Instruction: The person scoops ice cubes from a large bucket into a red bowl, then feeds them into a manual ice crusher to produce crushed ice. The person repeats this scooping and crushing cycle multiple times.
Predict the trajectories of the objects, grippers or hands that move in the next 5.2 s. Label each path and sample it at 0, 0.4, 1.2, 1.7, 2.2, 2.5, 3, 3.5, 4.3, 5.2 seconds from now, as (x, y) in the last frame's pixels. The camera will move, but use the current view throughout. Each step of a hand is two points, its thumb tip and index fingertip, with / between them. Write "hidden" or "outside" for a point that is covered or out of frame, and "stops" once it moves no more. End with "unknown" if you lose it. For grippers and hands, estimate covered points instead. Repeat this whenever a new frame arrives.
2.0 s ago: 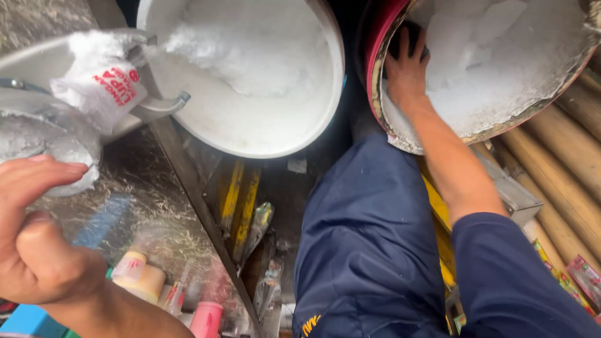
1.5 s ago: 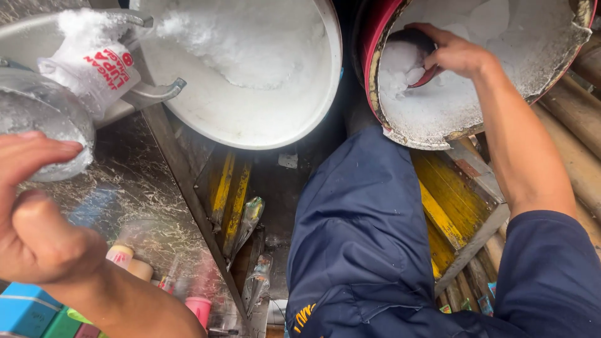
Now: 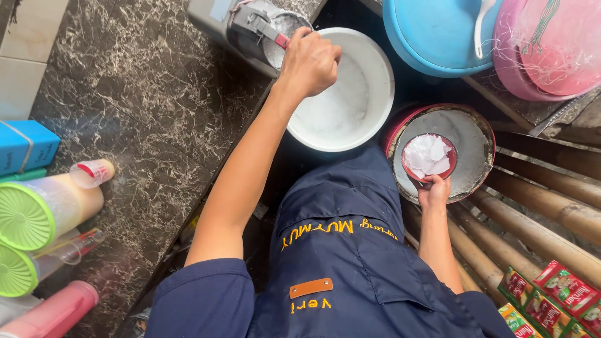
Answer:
red and black bowl: (429, 158) (422, 164) (428, 154) (425, 159) (420, 165) (424, 159) (421, 152) (419, 152) (416, 146) (416, 138)
ice crusher lid with red lever handle: (281, 39) (287, 32) (275, 32) (281, 28) (279, 30) (281, 36) (282, 30) stops
left hand: (328, 58)/(331, 63) (334, 55)/(335, 60) (328, 49)/(329, 53) (329, 56)/(330, 57) (329, 37)/(332, 43) (329, 56)/(330, 61) (332, 43)/(332, 49) (330, 50)/(328, 54) (330, 36)/(329, 42) (333, 42)/(335, 47)
right hand: (428, 180)/(441, 158) (422, 184)/(436, 161) (430, 169)/(442, 150) (424, 174)/(439, 155) (420, 179)/(434, 164) (424, 174)/(438, 155) (423, 168)/(437, 150) (420, 170)/(432, 150) (417, 167)/(430, 144) (422, 158)/(431, 140)

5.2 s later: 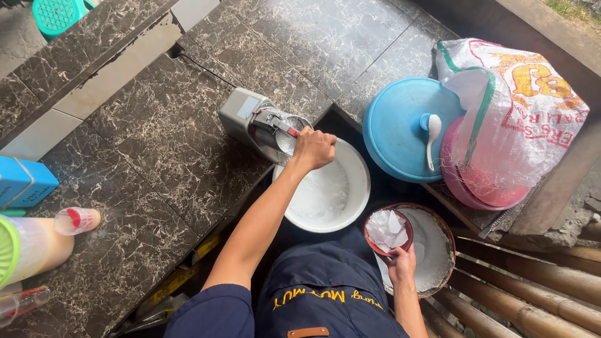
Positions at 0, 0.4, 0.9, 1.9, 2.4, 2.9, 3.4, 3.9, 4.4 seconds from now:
red and black bowl: (388, 232) (383, 228) (378, 224) (353, 170) (327, 134) (326, 126) (383, 207) (386, 247) (403, 250)
ice crusher lid with red lever handle: (292, 132) (300, 138) (300, 140) (297, 135) (288, 128) (280, 122) (281, 123) (292, 120) (296, 126)
left hand: (329, 148)/(330, 151) (334, 155)/(332, 157) (335, 156)/(333, 158) (313, 117)/(317, 122) unknown
right hand: (393, 250)/(400, 235) (389, 248)/(396, 224) (386, 245)/(392, 220) (363, 188)/(369, 169) (322, 150)/(346, 129) (321, 144)/(347, 122) (379, 212)/(389, 204) (369, 235)/(386, 231) (401, 252)/(429, 245)

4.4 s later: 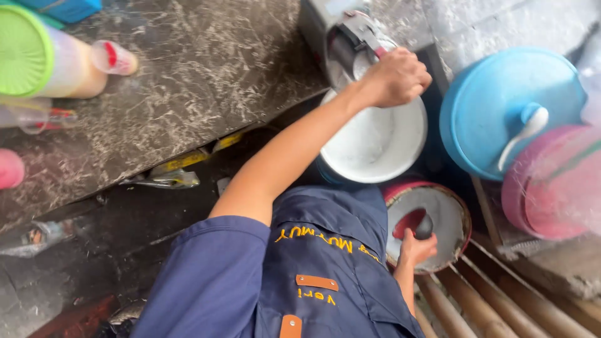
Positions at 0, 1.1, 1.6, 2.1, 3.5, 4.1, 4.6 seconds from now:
red and black bowl: (412, 225) (409, 147) (418, 219) (417, 222) (416, 193) (422, 229) (399, 205)
ice crusher lid with red lever handle: (377, 52) hidden hidden hidden (418, 57) (382, 67) (362, 71)
right hand: (410, 226)/(440, 232) (405, 171)/(420, 143) (416, 224)/(441, 230) (411, 224)/(434, 228) (418, 205)/(427, 191) (413, 244)/(427, 229) (396, 226)/(411, 208)

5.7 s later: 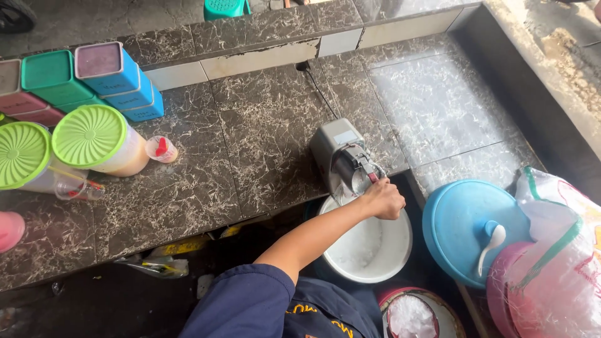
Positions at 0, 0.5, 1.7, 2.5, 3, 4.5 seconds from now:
red and black bowl: (412, 318) (410, 300) (407, 289) stops

